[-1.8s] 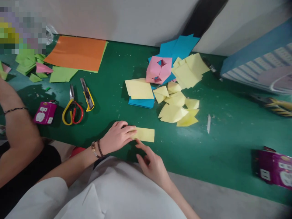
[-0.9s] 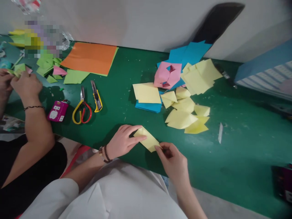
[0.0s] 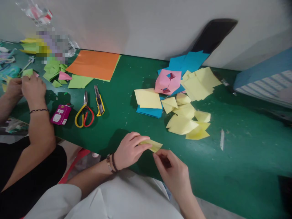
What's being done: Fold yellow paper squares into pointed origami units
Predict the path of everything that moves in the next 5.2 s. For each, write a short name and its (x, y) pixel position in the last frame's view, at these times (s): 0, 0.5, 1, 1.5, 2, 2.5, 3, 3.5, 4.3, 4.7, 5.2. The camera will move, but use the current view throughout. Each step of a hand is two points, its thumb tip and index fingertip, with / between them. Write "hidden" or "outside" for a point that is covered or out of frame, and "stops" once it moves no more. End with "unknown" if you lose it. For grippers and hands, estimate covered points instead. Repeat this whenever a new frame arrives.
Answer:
yellow paper square: (151, 145) (146, 153) (145, 145) (145, 142) stops
left hand: (145, 147)/(152, 145) (136, 148)/(139, 155) (139, 153)/(139, 152) (142, 146)/(143, 141) (140, 142)/(143, 141) (140, 142)/(143, 140) stops
right hand: (156, 154)/(156, 156) (164, 156)/(149, 150) (154, 153)/(152, 151) (153, 140)/(152, 139) (153, 140)/(151, 138) (152, 139)/(152, 138) (152, 139)/(152, 137) (152, 138)/(152, 138) (144, 169)/(141, 158) (142, 173)/(139, 161) (165, 169)/(164, 159)

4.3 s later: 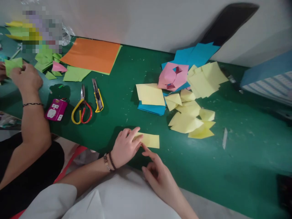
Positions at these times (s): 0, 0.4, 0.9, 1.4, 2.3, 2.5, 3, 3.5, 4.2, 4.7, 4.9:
left hand: (140, 142)/(142, 136) (140, 142)/(143, 136) (140, 141)/(142, 136) (139, 142)/(143, 138) (139, 144)/(143, 136) (138, 144)/(142, 136) (138, 140)/(150, 140) (143, 151)/(145, 143) (139, 142)/(146, 139) (138, 144)/(148, 144) (138, 144)/(148, 144)
right hand: (145, 167)/(142, 156) (143, 172)/(140, 160) (167, 168)/(165, 158) (146, 145)/(146, 150) (146, 158)/(142, 151) (158, 160)/(155, 151) (157, 150)/(159, 152) (155, 152)/(150, 149) (154, 145)/(153, 146) (154, 143)/(152, 143) (154, 142)/(152, 143)

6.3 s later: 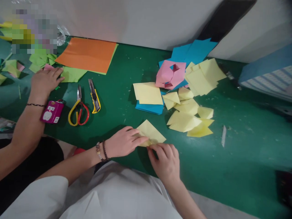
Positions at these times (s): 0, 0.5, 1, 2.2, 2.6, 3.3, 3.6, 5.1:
left hand: (138, 143)/(147, 138) (139, 142)/(147, 138) (141, 144)/(147, 140) (136, 145)/(143, 147) (138, 148)/(144, 142) (139, 151)/(144, 149) (140, 151)/(143, 149) (138, 152)/(146, 149)
right hand: (150, 146)/(150, 147) (137, 153)/(137, 155) (143, 162)/(142, 158) (169, 145)/(160, 138) (161, 153)/(153, 151) (152, 140)/(148, 136) (149, 139)/(146, 135) (150, 138)/(146, 133)

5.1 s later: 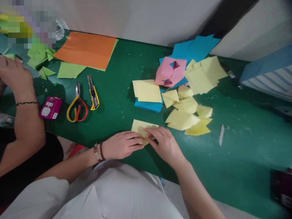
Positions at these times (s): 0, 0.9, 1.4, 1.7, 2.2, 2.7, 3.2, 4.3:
yellow paper square: (144, 133) (144, 133) (144, 133) (145, 133) (145, 133) (150, 134) (149, 134) (148, 134)
left hand: (135, 149)/(144, 146) (134, 149)/(143, 147) (135, 149)/(147, 143) (135, 149)/(147, 142) (135, 150)/(142, 147) (136, 157)/(144, 142) (137, 155)/(143, 145) (137, 158)/(146, 147)
right hand: (148, 136)/(144, 130) (150, 155)/(151, 151) (156, 142)/(156, 142) (147, 145)/(147, 150) (165, 139)/(159, 131) (159, 148)/(153, 147) (158, 147)/(152, 148) (152, 136)/(148, 132)

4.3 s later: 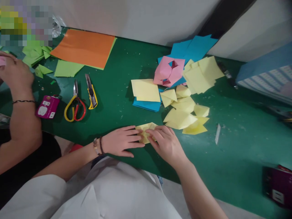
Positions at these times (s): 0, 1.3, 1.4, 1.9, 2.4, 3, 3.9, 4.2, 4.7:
left hand: (135, 157)/(145, 146) (135, 157)/(144, 145) (135, 157)/(144, 145) (135, 157)/(143, 146) (135, 158)/(145, 145) (135, 157)/(147, 140) (136, 154)/(140, 143) (136, 155)/(140, 145) (137, 157)/(143, 145)
right hand: (150, 135)/(146, 131) (151, 135)/(147, 131) (153, 137)/(149, 133) (147, 159)/(145, 156) (161, 145)/(161, 145) (144, 147)/(144, 149) (157, 148)/(152, 146) (153, 139)/(148, 134) (153, 137)/(150, 132)

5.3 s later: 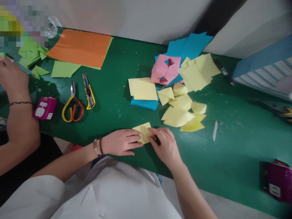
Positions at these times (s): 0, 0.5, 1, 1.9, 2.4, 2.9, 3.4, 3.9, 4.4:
left hand: (135, 154)/(142, 145) (135, 155)/(142, 145) (136, 154)/(142, 144) (135, 154)/(142, 145) (136, 154)/(146, 142) (137, 153)/(146, 138) (136, 156)/(143, 144) (136, 156)/(136, 148) (141, 133)/(150, 121)
right hand: (150, 135)/(148, 130) (151, 135)/(147, 130) (151, 135)/(147, 129) (162, 150)/(162, 149) (156, 139)/(157, 143) (140, 148)/(139, 153) (153, 140)/(149, 137) (156, 138)/(152, 133) (154, 140)/(149, 138)

